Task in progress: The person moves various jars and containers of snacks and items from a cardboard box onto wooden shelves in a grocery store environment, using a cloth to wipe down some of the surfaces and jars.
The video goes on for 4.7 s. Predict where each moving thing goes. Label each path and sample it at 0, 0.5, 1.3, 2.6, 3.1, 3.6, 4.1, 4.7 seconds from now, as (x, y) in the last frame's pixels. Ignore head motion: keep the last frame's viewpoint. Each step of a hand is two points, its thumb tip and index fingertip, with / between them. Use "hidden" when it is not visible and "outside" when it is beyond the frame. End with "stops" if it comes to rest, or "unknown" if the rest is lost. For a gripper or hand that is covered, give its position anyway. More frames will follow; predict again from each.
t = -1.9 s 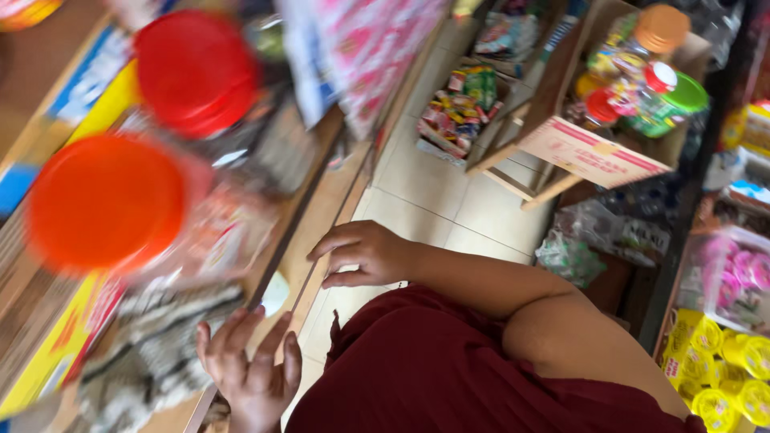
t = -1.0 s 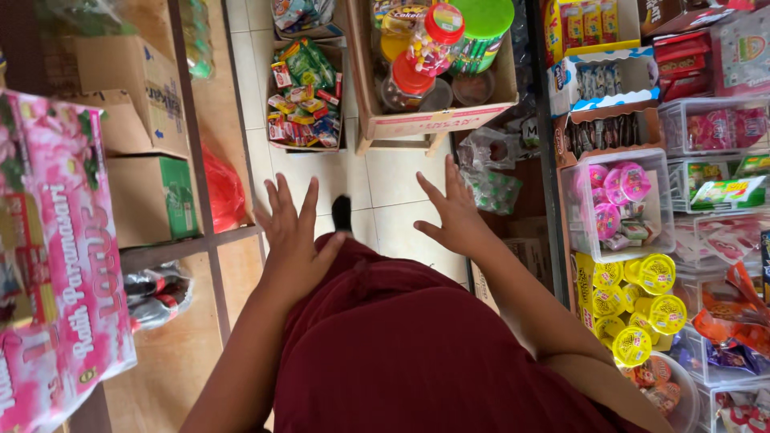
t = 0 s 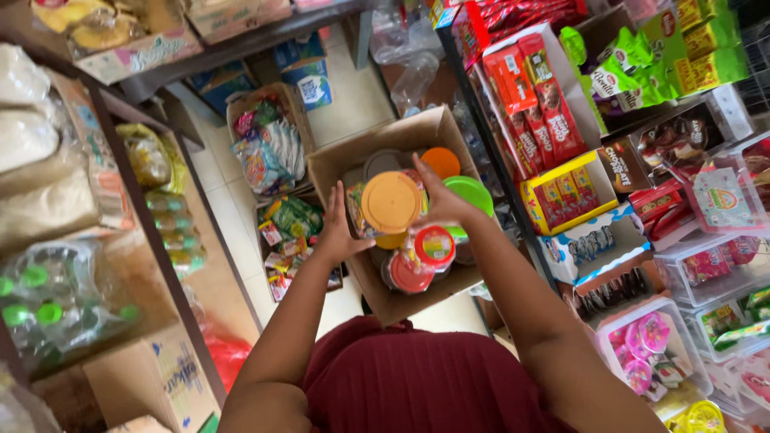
Cokelat candy jar with light orange lid: (385, 207) (388, 209) (372, 300) outside outside outside outside outside
left hand: (373, 243)/(336, 181) (377, 241)/(359, 185) (363, 353)/(308, 272) outside unknown
right hand: (412, 230)/(418, 154) (410, 237)/(397, 167) (419, 317)/(405, 263) outside outside outside outside outside

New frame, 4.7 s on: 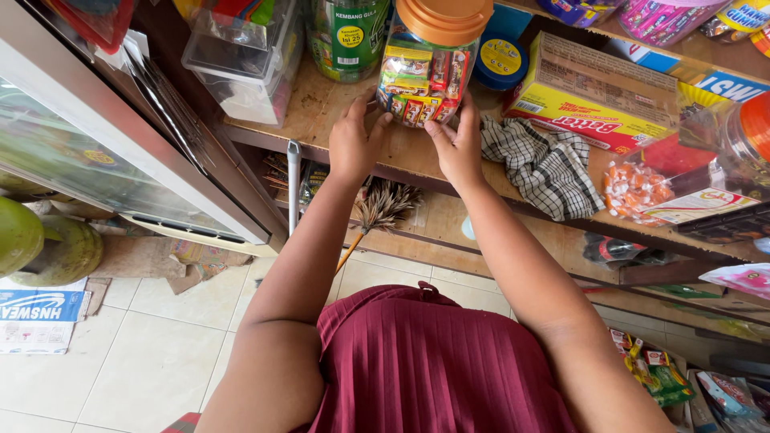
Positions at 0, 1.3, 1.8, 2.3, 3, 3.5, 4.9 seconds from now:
Cokelat candy jar with light orange lid: (431, 60) (410, 56) (440, 64) (453, 63) (390, 95) (356, 80) (337, 44)
left hand: (388, 116)/(373, 87) (371, 102)/(343, 66) (399, 128)/(389, 98) (402, 134)/(391, 107) (363, 152)/(319, 126) (351, 148)/(302, 120) (472, 199)/(466, 154)
right hand: (428, 123)/(460, 86) (426, 124)/(431, 95) (433, 119)/(474, 77) (433, 126)/(517, 80) (421, 158)/(453, 66) (384, 141)/(425, 57) (502, 202)/(509, 177)

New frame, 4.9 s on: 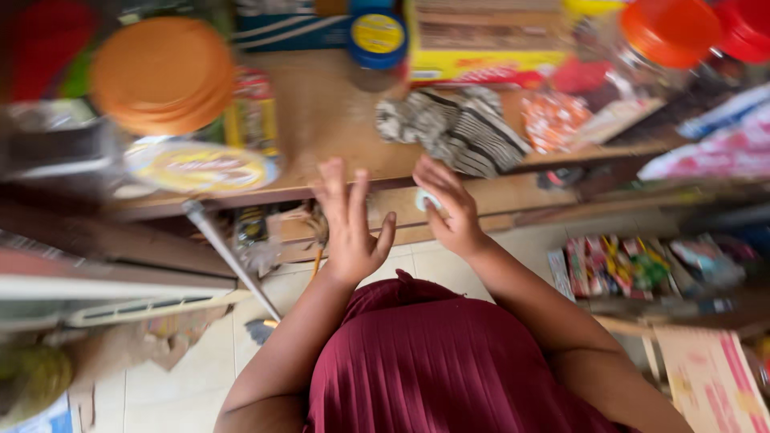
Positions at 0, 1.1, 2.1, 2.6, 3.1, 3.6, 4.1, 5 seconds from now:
toffee jar with green lid: hidden outside outside outside outside (589, 246) (377, 167) (367, 112)
checkered cloth: (455, 129) (455, 129) (455, 129) (455, 129) (455, 129) (455, 129) (419, 104) (390, 105)
left hand: (391, 212)/(364, 175) (644, 315)/(677, 298) (691, 324)/(714, 312) (731, 336)/(747, 326) (722, 351)/(762, 263) (535, 280)/(468, 185) (386, 220)/(279, 145) (395, 154)/(330, 81)
right hand: (425, 199)/(422, 175) (717, 398)/(765, 396) outside outside (766, 377)/outside (620, 211)/(595, 179) (443, 93)/(445, 89) (335, 74)/(335, 45)

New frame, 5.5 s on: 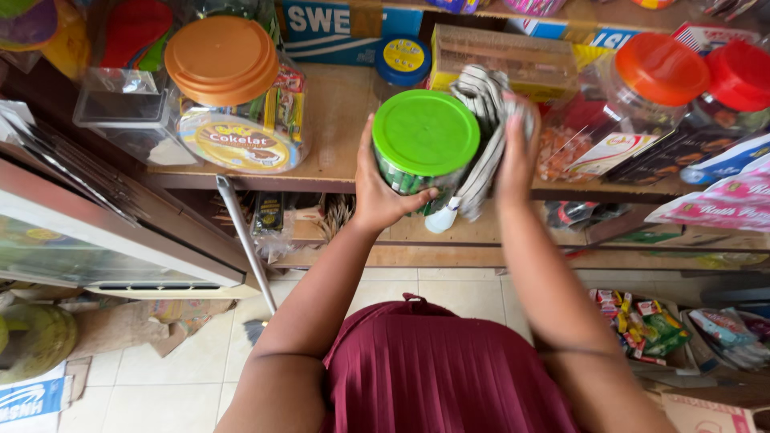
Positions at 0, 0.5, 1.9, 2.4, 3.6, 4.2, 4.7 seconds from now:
toffee jar with green lid: (423, 150) (434, 157) (512, 122) (513, 113) (514, 113) (500, 113) (508, 115)
checkered cloth: (487, 132) (504, 197) (541, 235) (502, 247) (502, 236) (476, 226) (487, 226)
left hand: (435, 190)/(366, 116) (422, 179)/(402, 124) (504, 178)/(476, 87) (508, 174)/(471, 91) (501, 170)/(467, 87) (503, 166)/(457, 83) (492, 163)/(462, 86)
right hand: (517, 118)/(511, 100) (502, 135)/(465, 120) (547, 216)/(559, 187) (489, 225)/(529, 167) (501, 210)/(547, 161) (483, 209)/(518, 172) (495, 205)/(548, 162)

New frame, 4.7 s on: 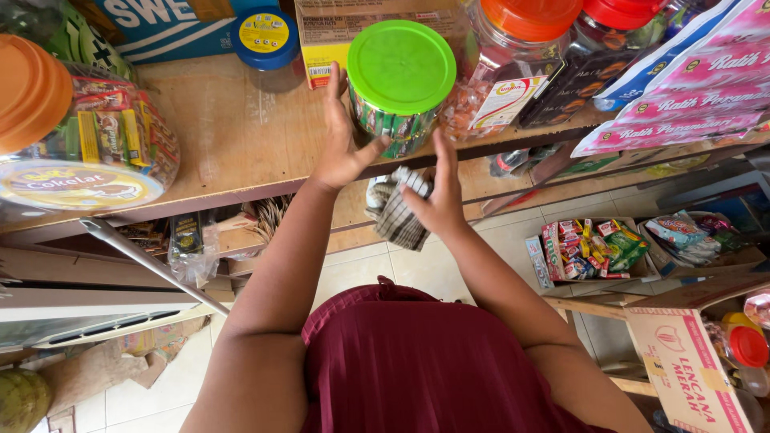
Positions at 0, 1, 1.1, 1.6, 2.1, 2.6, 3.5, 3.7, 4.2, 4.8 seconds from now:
checkered cloth: (401, 208) (390, 216) (401, 200) (399, 199) (403, 196) (399, 196) (433, 204) (507, 253) (604, 345) outside
left hand: (388, 141)/(328, 66) (374, 133)/(324, 72) (374, 133)/(327, 75) (386, 140)/(347, 74) (397, 144)/(345, 71) (394, 144)/(340, 69) (388, 129)/(336, 63) (449, 202)/(438, 180) (535, 316)/(560, 294) (617, 309)/(635, 291)
right hand: (403, 185)/(440, 129) (395, 192)/(423, 138) (407, 175)/(436, 121) (407, 180)/(432, 129) (404, 180)/(435, 131) (403, 179)/(430, 132) (435, 196)/(450, 145) (520, 242)/(536, 212) (625, 358)/(626, 335) (767, 425)/outside

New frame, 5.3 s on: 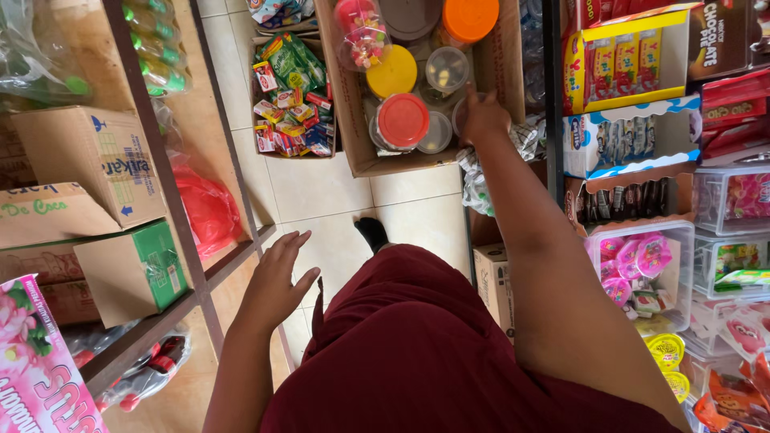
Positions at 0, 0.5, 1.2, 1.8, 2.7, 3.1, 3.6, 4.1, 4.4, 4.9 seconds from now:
checkered cloth: (505, 147) (453, 79) (457, 51) (472, 122) outside outside outside outside outside outside
clear candy jar with dark brown lid: (409, 14) (409, 14) (419, 6) (385, 32) outside outside outside outside outside outside
left hand: (318, 272)/(307, 234) (310, 263)/(300, 226) (302, 259)/(293, 227) (288, 265)/(286, 228) outside outside outside outside outside outside
right hand: (461, 147)/(470, 82) (420, 54)/outside (403, 47)/outside (419, 97)/outside outside outside outside outside outside outside

